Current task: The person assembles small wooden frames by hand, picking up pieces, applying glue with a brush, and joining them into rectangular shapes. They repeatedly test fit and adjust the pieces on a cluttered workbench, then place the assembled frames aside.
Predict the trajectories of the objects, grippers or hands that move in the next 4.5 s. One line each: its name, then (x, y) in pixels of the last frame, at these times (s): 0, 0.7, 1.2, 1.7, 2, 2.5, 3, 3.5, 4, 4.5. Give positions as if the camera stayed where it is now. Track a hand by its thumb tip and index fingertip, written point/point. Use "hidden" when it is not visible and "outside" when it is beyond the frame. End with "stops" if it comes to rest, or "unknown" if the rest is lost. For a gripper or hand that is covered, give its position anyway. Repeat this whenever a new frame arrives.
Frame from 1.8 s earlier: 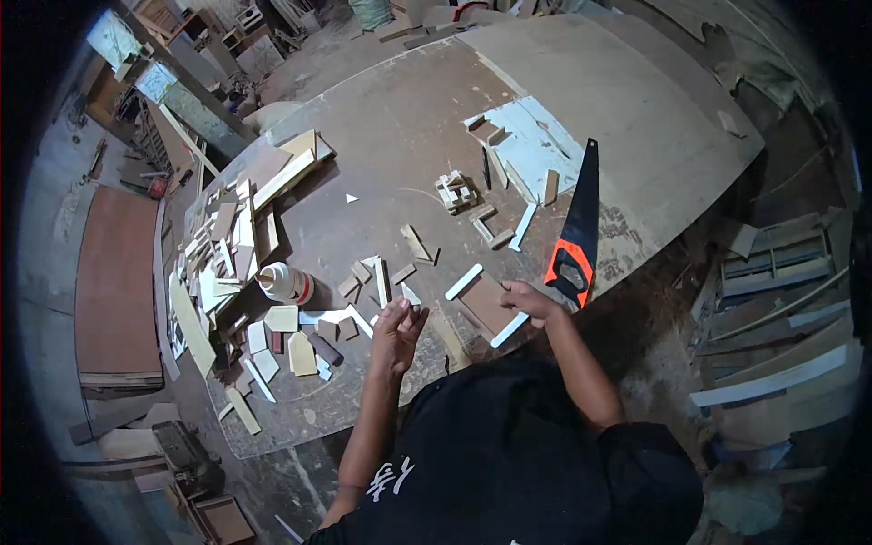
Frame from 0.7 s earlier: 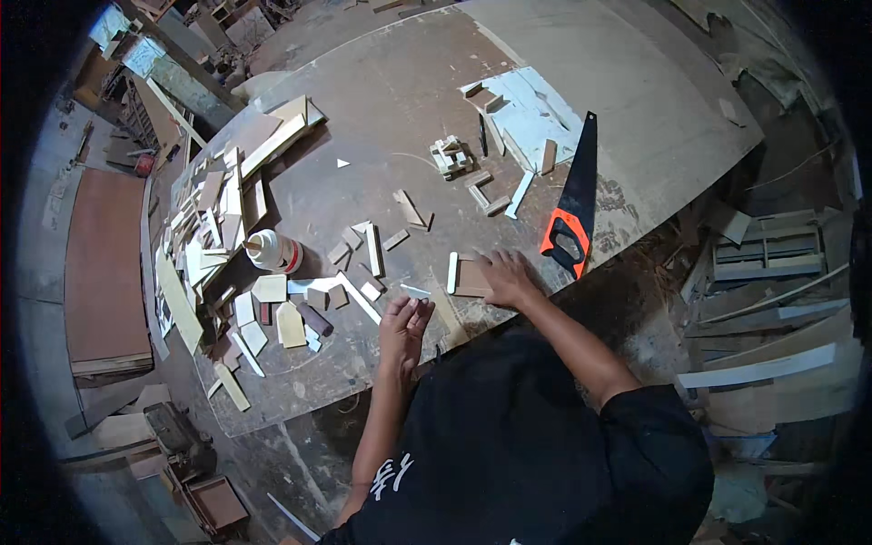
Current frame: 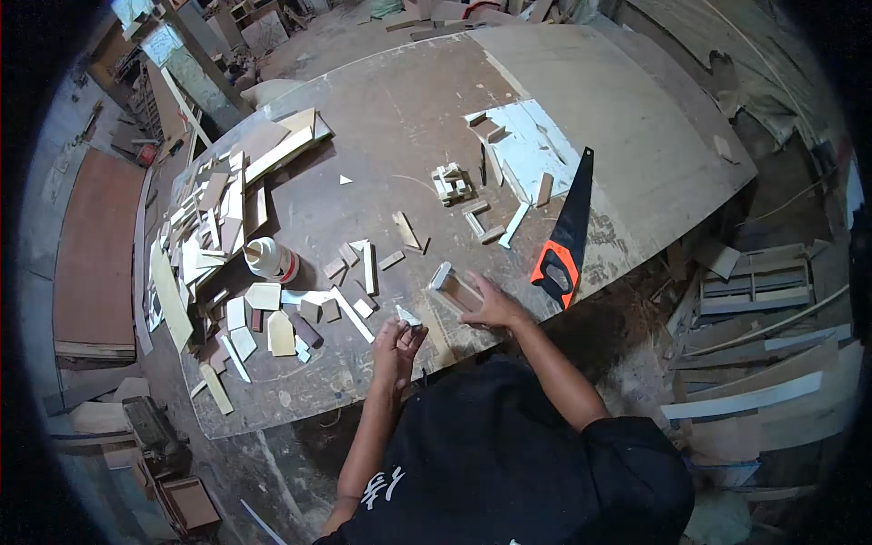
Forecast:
small triangular wood piece: (407, 316) (454, 312) (469, 306) (470, 304) (467, 301) (462, 295) stops
left hand: (400, 324)/(398, 322) (451, 321)/(451, 316) (459, 316)/(454, 299) (459, 311)/(442, 295) (456, 308)/(436, 288) (450, 302)/(433, 287) stops
right hand: (462, 319)/(469, 269) (489, 329)/(454, 286) (482, 331)/(450, 275) (481, 332)/(445, 279) (475, 331)/(442, 287) (467, 327)/(445, 280) (465, 323)/(449, 277) (463, 322)/(445, 277) stops

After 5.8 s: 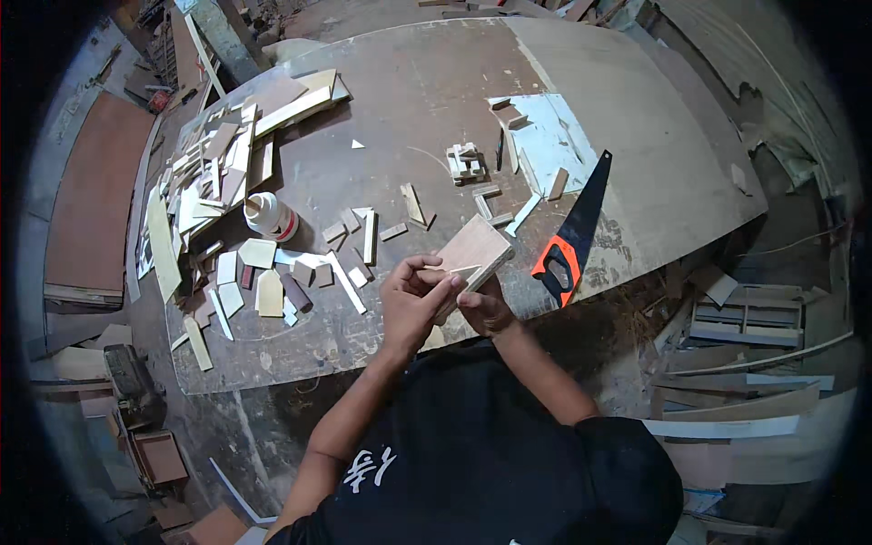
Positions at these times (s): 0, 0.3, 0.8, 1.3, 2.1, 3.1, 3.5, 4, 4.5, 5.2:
rectangular plywood panel with edge rails: (465, 264) (464, 265) (467, 268) (468, 271) (471, 273) (471, 275) (471, 275) (472, 275) (470, 277) (465, 283)
small triangular wood piece: (465, 271) (464, 272) (466, 275) (469, 280) (474, 286) (473, 288) (472, 290) (475, 292) (474, 294) (478, 299)
left hand: (453, 277)/(438, 260) (454, 279)/(440, 263) (456, 282)/(443, 265) (458, 285)/(446, 270) (462, 294)/(458, 284) (464, 297)/(458, 288) (463, 299)/(458, 291) (466, 302)/(460, 296) (464, 303)/(459, 295) (444, 311)/(437, 263)
right hand: (466, 300)/(448, 253) (464, 303)/(446, 255) (467, 305)/(448, 254) (470, 308)/(451, 256) (467, 317)/(448, 267) (456, 318)/(437, 280) (447, 317)/(437, 283) (449, 318)/(440, 282) (446, 321)/(439, 276) (480, 322)/(458, 271)

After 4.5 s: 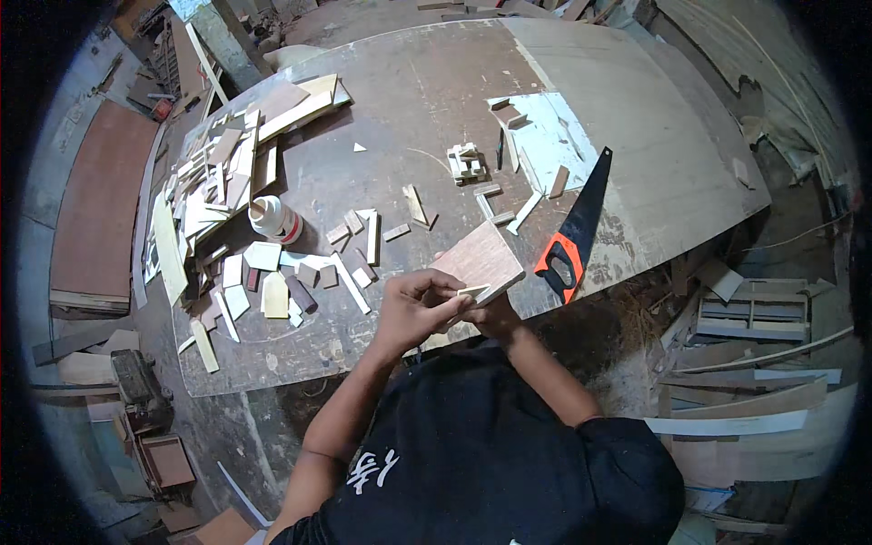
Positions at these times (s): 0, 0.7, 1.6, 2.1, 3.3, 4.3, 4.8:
rectangular plywood panel with edge rails: (471, 274) (466, 280) (427, 280) (424, 281) (428, 287) stops
small triangular wood piece: (474, 290) (479, 296) (453, 273) (450, 267) (451, 272) stops
left hand: (464, 299)/(459, 291) (443, 306)/(437, 259) (408, 268)/(416, 278) (408, 273)/(417, 271) (413, 277)/(425, 278) (417, 280)/(423, 276) (420, 283)/(425, 274)
right hand: (448, 318)/(440, 274) (481, 318)/(459, 269) (463, 301)/(447, 279) (452, 282)/(462, 267) (458, 281)/(463, 275) stops

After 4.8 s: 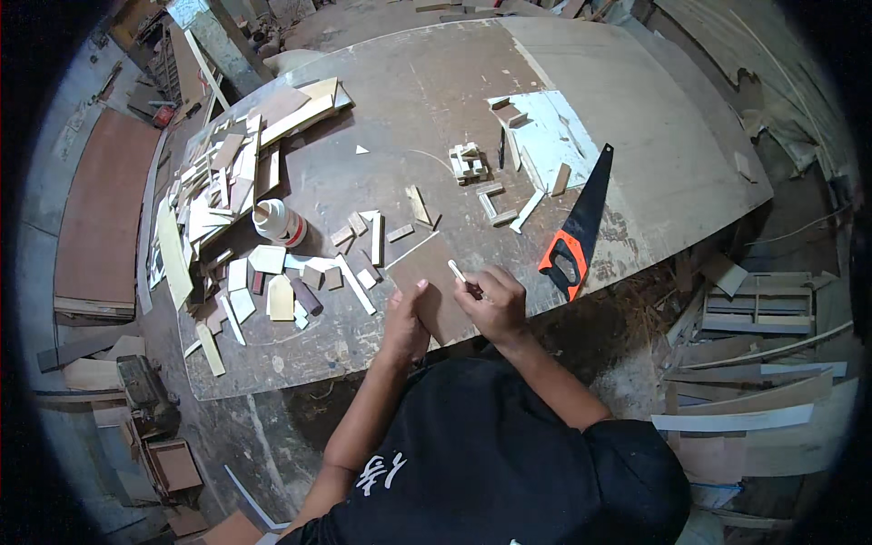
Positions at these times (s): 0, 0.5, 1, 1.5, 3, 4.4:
rectangular plywood panel with edge rails: (435, 287) (434, 286) (430, 282) (416, 271) (462, 117) (466, 122)
small triangular wood piece: (458, 274) (456, 273) (455, 271) (425, 251) (463, 104) (466, 108)
left hand: (424, 282)/(429, 273) (423, 283)/(430, 278) (416, 276)/(423, 270) (394, 272)/(408, 260) (440, 282)/(420, 259) (436, 275)/(419, 253)
right hand: (464, 281)/(470, 279) (463, 284)/(469, 278) (456, 291)/(473, 265) (459, 281)/(475, 249) (487, 127)/(486, 126) (499, 255)/(502, 268)

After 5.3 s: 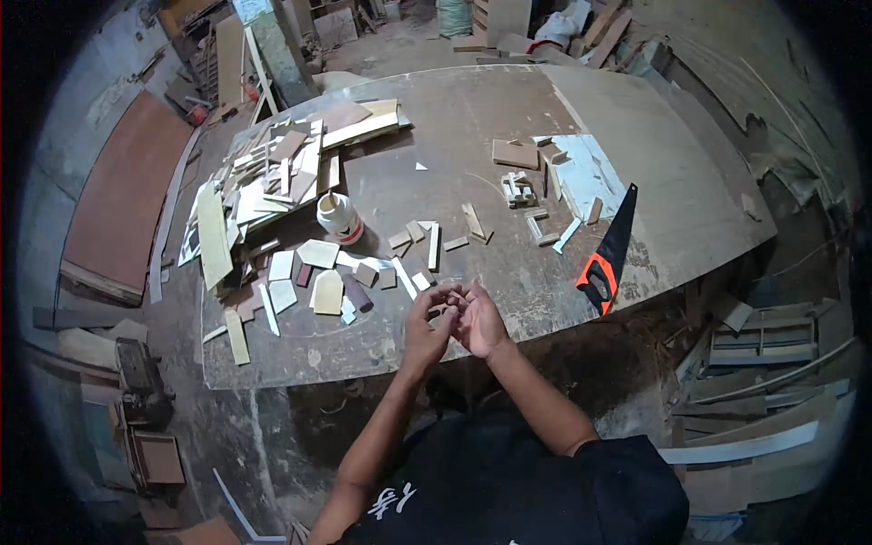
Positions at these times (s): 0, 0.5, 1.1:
left hand: (454, 308)/(449, 292) (417, 349)/(416, 338) (436, 311)/(401, 273)
right hand: (467, 287)/(458, 286) (530, 340)/(531, 334) (522, 305)/(532, 282)

